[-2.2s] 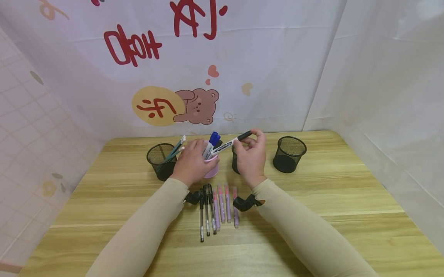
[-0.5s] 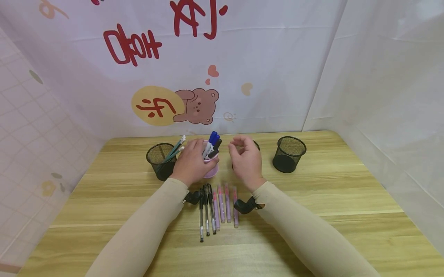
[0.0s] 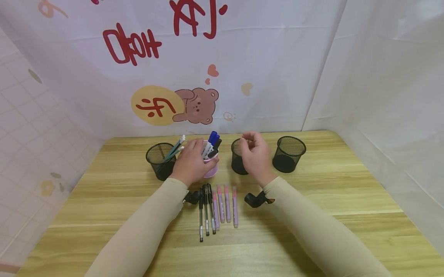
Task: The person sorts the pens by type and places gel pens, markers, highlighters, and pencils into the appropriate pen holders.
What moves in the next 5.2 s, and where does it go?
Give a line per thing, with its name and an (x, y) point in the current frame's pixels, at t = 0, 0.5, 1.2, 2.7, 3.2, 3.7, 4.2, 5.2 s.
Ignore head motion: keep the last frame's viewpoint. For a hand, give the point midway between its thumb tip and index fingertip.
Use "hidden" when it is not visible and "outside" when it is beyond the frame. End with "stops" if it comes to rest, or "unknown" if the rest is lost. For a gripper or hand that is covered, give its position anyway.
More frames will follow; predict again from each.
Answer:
left hand: (213, 151) (213, 151) (213, 151) (211, 162) (199, 187) (198, 199) (200, 199) (198, 202)

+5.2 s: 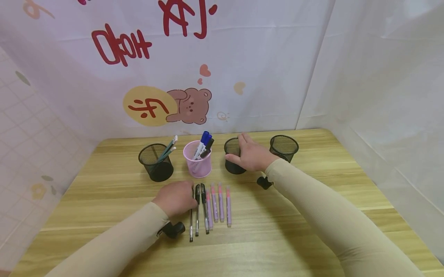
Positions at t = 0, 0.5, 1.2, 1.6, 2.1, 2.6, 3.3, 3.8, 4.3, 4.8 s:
black gel pen: (191, 215) (188, 215) (187, 206) (193, 194) (202, 174) (204, 152) (209, 143) (213, 143) (218, 144) (228, 147)
left hand: (192, 203) (190, 199) (192, 183) (195, 172) (194, 155) (187, 142) (194, 137) (200, 137) (205, 138) (209, 140)

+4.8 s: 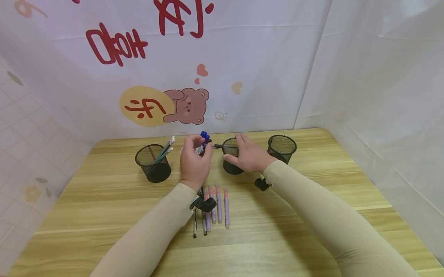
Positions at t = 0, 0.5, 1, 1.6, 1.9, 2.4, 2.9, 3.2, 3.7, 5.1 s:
black gel pen: (226, 148) (226, 148) (226, 149) (231, 156) stops
left hand: (206, 141) (205, 143) (208, 146) (217, 147) (214, 147) (205, 170) (197, 187) (196, 195) (195, 197) (198, 192)

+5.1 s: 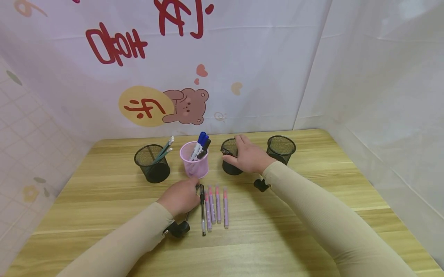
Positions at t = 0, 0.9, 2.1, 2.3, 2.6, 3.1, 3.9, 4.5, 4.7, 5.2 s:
black gel pen: (189, 212) (189, 204) (206, 160) (203, 152) (205, 147) (212, 147) (218, 147) (224, 150) (225, 150) (232, 147)
left hand: (197, 192) (199, 183) (196, 147) (191, 142) (191, 141) (197, 140) (204, 140) (207, 142) stops

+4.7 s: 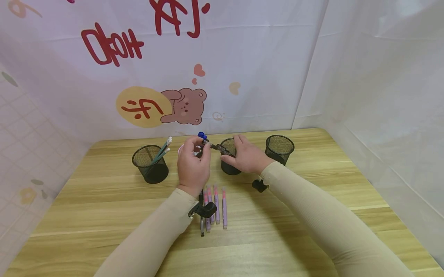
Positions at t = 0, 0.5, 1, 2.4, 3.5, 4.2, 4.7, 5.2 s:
left hand: (206, 142) (206, 143) (207, 146) (202, 178) (199, 190) (203, 193) (201, 195) (199, 198)

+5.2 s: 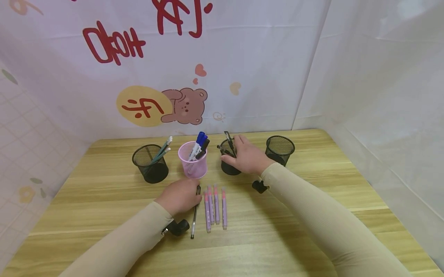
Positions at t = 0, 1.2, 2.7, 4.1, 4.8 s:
black gel pen: (196, 212) (191, 210) (194, 201) (205, 152) (206, 136)
left hand: (199, 198) (200, 195) (203, 183) (192, 139) (191, 130)

